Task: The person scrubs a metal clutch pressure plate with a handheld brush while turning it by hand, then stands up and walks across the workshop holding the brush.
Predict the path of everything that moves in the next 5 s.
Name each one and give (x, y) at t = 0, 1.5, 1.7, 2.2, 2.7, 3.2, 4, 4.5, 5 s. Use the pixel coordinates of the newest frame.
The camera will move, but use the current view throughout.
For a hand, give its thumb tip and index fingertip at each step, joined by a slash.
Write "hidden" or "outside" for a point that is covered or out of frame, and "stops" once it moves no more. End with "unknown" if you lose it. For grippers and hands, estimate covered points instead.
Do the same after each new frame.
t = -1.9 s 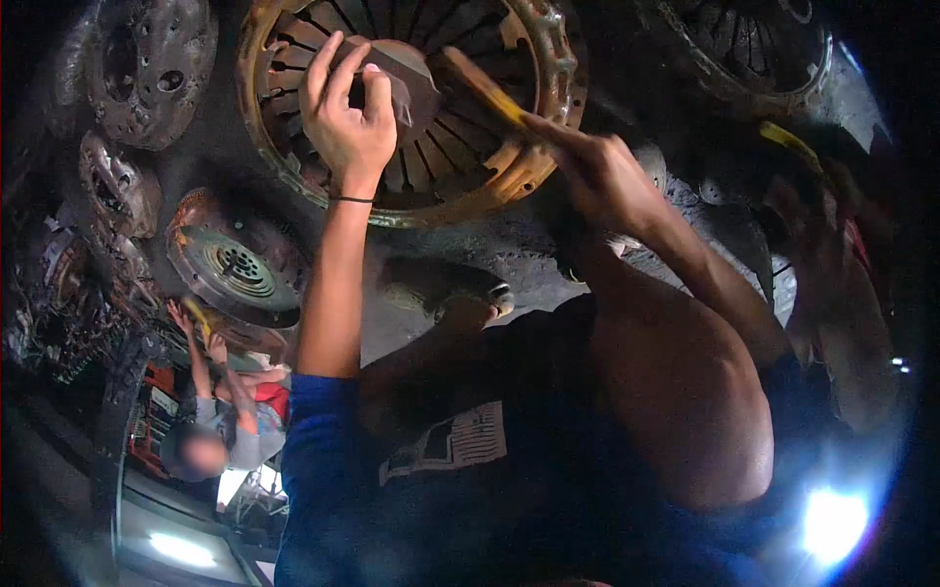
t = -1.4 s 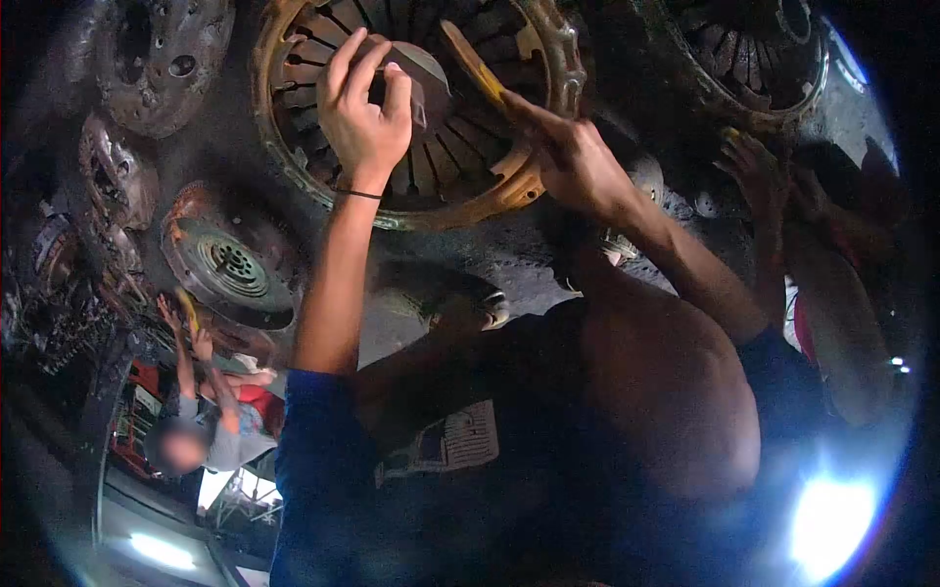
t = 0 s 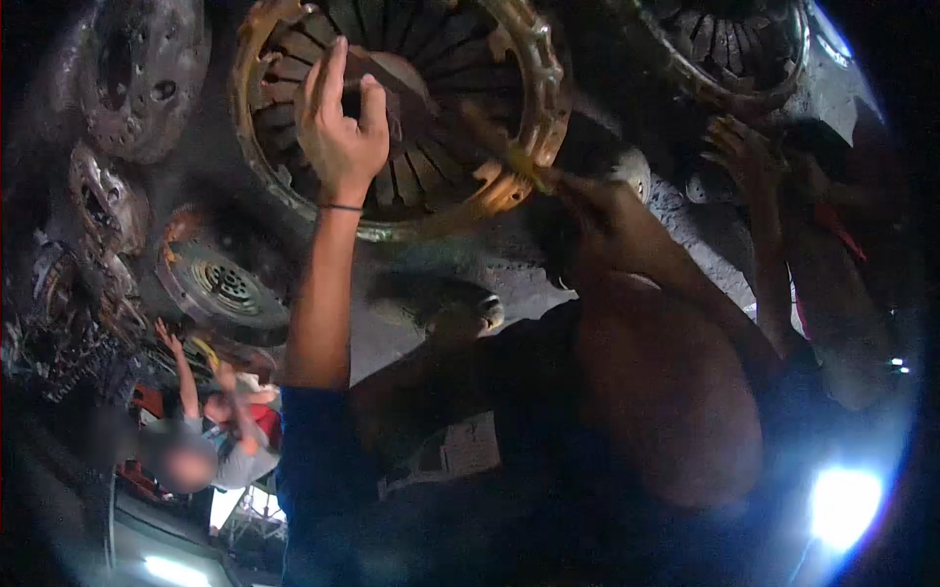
yellow-handled wire brush: (517, 157) (472, 102) (497, 108) (496, 107) (493, 82) (496, 76) (482, 83) (504, 103) (484, 147)
rusty bronze clutch pressure plate: (397, 100) (366, 153) (369, 148) (371, 147) (368, 158) (365, 158) (365, 144) (360, 138) (363, 128)
left hand: (371, 82)/(346, 45) (363, 87)/(319, 63) (359, 80)/(317, 60) (368, 90)/(329, 68) (364, 88)/(323, 75) (355, 86)/(321, 73) (363, 85)/(324, 68) (366, 88)/(330, 71) (359, 105)/(340, 85)
right hand: (570, 208)/(541, 163) (547, 165)/(492, 114) (565, 177)/(512, 127) (564, 171)/(525, 129) (573, 126)/(531, 104) (584, 120)/(526, 85) (537, 145)/(495, 97) (556, 165)/(514, 120) (525, 197)/(510, 149)

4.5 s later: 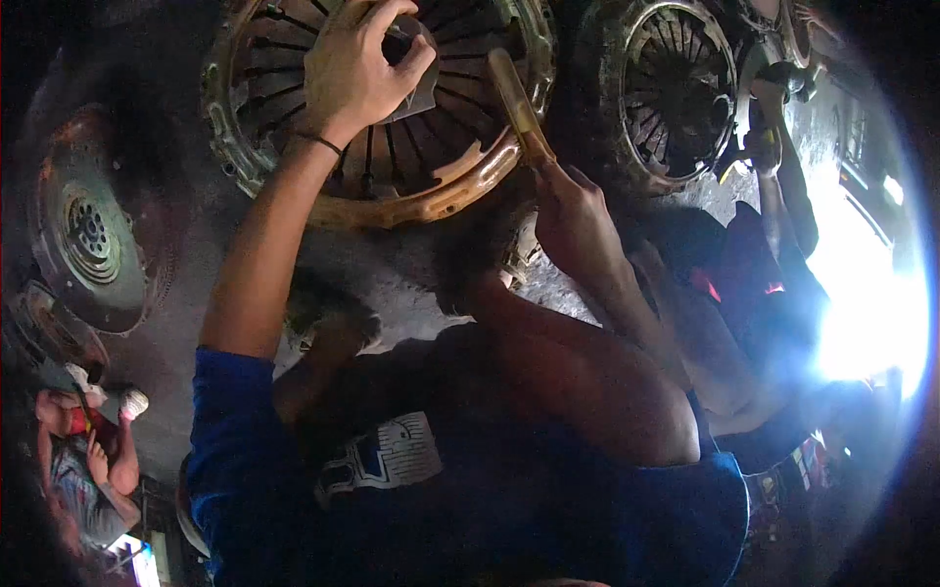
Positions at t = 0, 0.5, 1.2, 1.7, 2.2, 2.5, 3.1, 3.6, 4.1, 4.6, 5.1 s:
yellow-handled wire brush: (521, 114) (480, 143) (512, 120) (498, 110) (606, 99) (629, 75) (537, 130) (546, 138) (536, 85) (559, 38) (588, 16)
rusty bronze clutch pressure plate: (382, 81) (405, 69) (413, 72) (425, 63) (391, 71) (387, 72) (395, 73) (394, 71) (397, 78) (397, 80) (391, 73)
left hand: (423, 40)/(410, 5) (420, 48)/(414, 20) (418, 55)/(415, 22) (441, 40)/(434, 8) (423, 44)/(411, 16) (424, 46)/(409, 21) stops
right hand: (538, 179)/(527, 130) (492, 201)/(502, 153) (514, 185)/(529, 139) (523, 175)/(525, 137) (629, 158)/(633, 133) (658, 122)/(655, 126) (550, 187)/(559, 180) (551, 198)/(564, 192) (545, 147)/(550, 137) (566, 98)/(571, 87) (592, 66)/(595, 77)

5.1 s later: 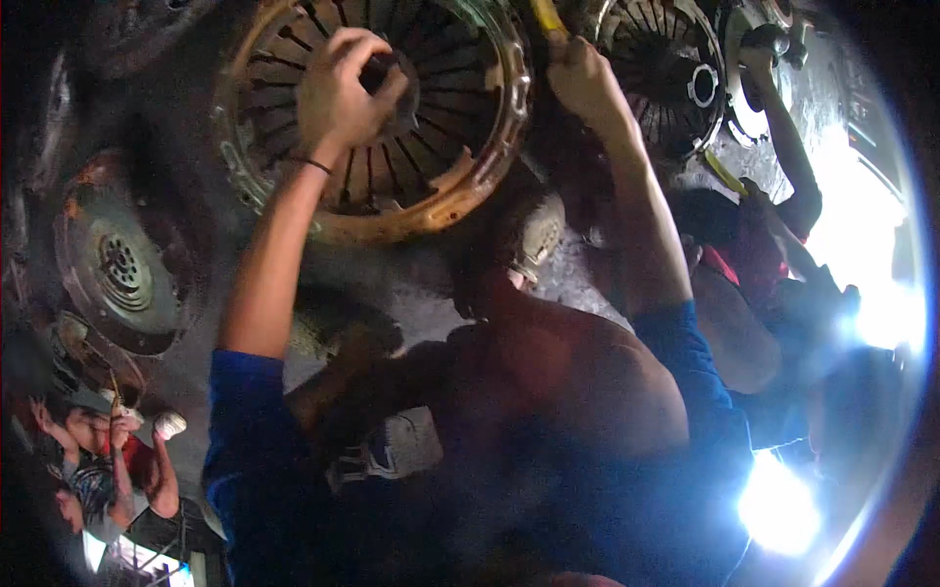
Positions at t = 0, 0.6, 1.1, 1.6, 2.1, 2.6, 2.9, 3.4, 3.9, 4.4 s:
yellow-handled wire brush: (546, 15) (574, 11) outside outside outside outside outside outside outside outside
rusty bronze clutch pressure plate: (373, 100) (369, 95) (363, 102) (354, 103) (342, 106) (341, 85) (342, 84) (360, 86) (354, 105) (354, 105)
left hand: (398, 70)/(384, 54) (402, 69)/(387, 53) (405, 77)/(377, 40) (404, 82)/(382, 45) (398, 68)/(390, 52) (399, 76)/(394, 56) (397, 74)/(392, 58) (395, 59)/(388, 52) (317, 64)/(299, 54) (212, 206)/(198, 214)
right hand: (559, 62)/(565, 72) (591, 46)/(590, 64) (509, 3)/(524, 16) (511, 1)/(534, 7) (561, 12)/(562, 0) (535, 6)/(546, 12) (526, 2)/(537, 7) (505, 3)/(533, 5) (519, 8)/(542, 12) outside

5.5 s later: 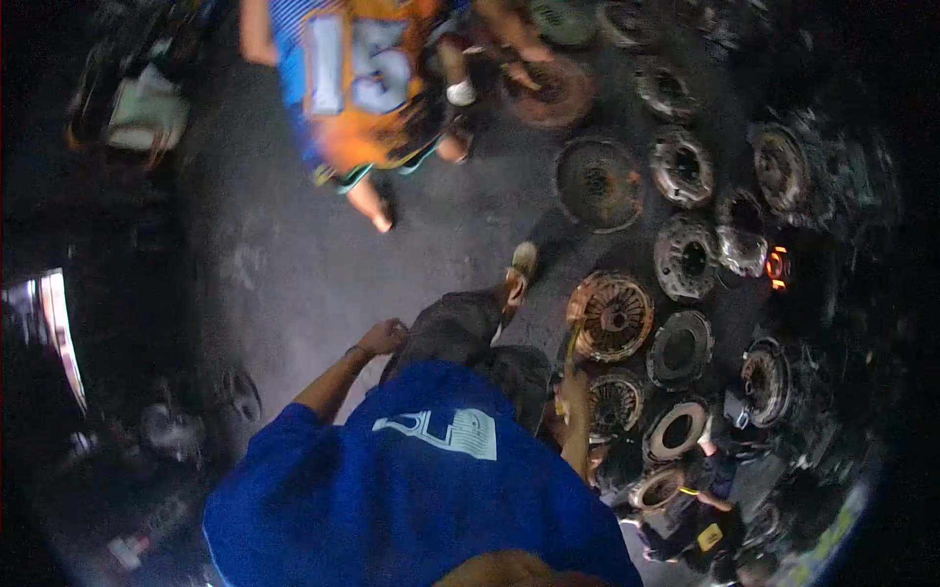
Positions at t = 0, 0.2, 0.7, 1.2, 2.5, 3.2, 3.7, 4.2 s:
yellow-handled wire brush: (571, 349) (508, 325) (380, 275) (351, 208) outside outside outside outside
left hand: (405, 338)/(403, 332) (369, 362)/(368, 358) (290, 387)/(294, 388) (237, 330)/(243, 328) (259, 123)/(259, 133) outside outside outside
right hand: (560, 362)/(559, 374) (505, 336)/(506, 351) (375, 268)/(392, 276) (349, 212)/(363, 213) outside outside outside outside

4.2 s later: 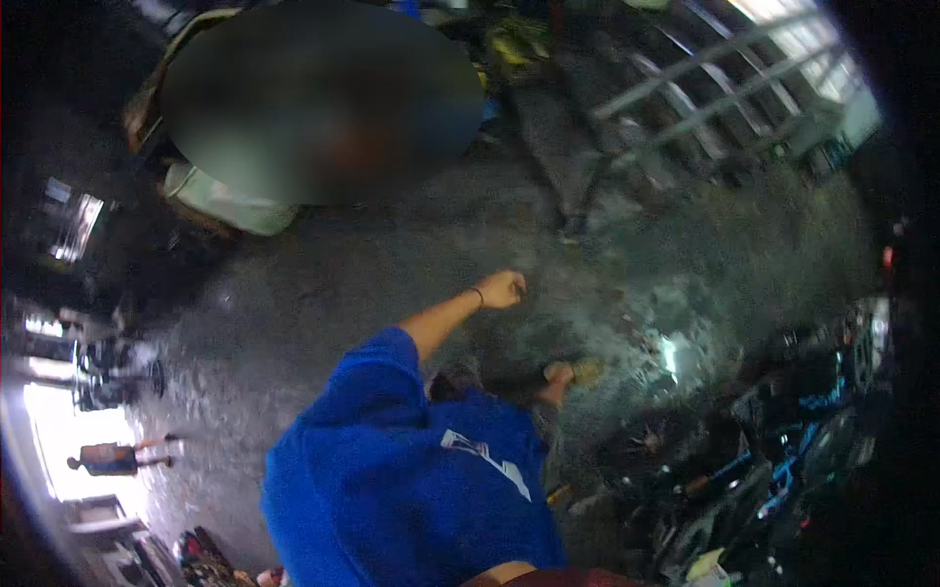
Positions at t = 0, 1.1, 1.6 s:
yellow-handled wire brush: (557, 495) (829, 299) (871, 235)
left hand: (516, 301)/(519, 291) (782, 183)/(780, 183) (806, 194)/(802, 196)
right hand: (563, 497)/(556, 499) (826, 289)/(821, 294) (870, 236)/(868, 243)

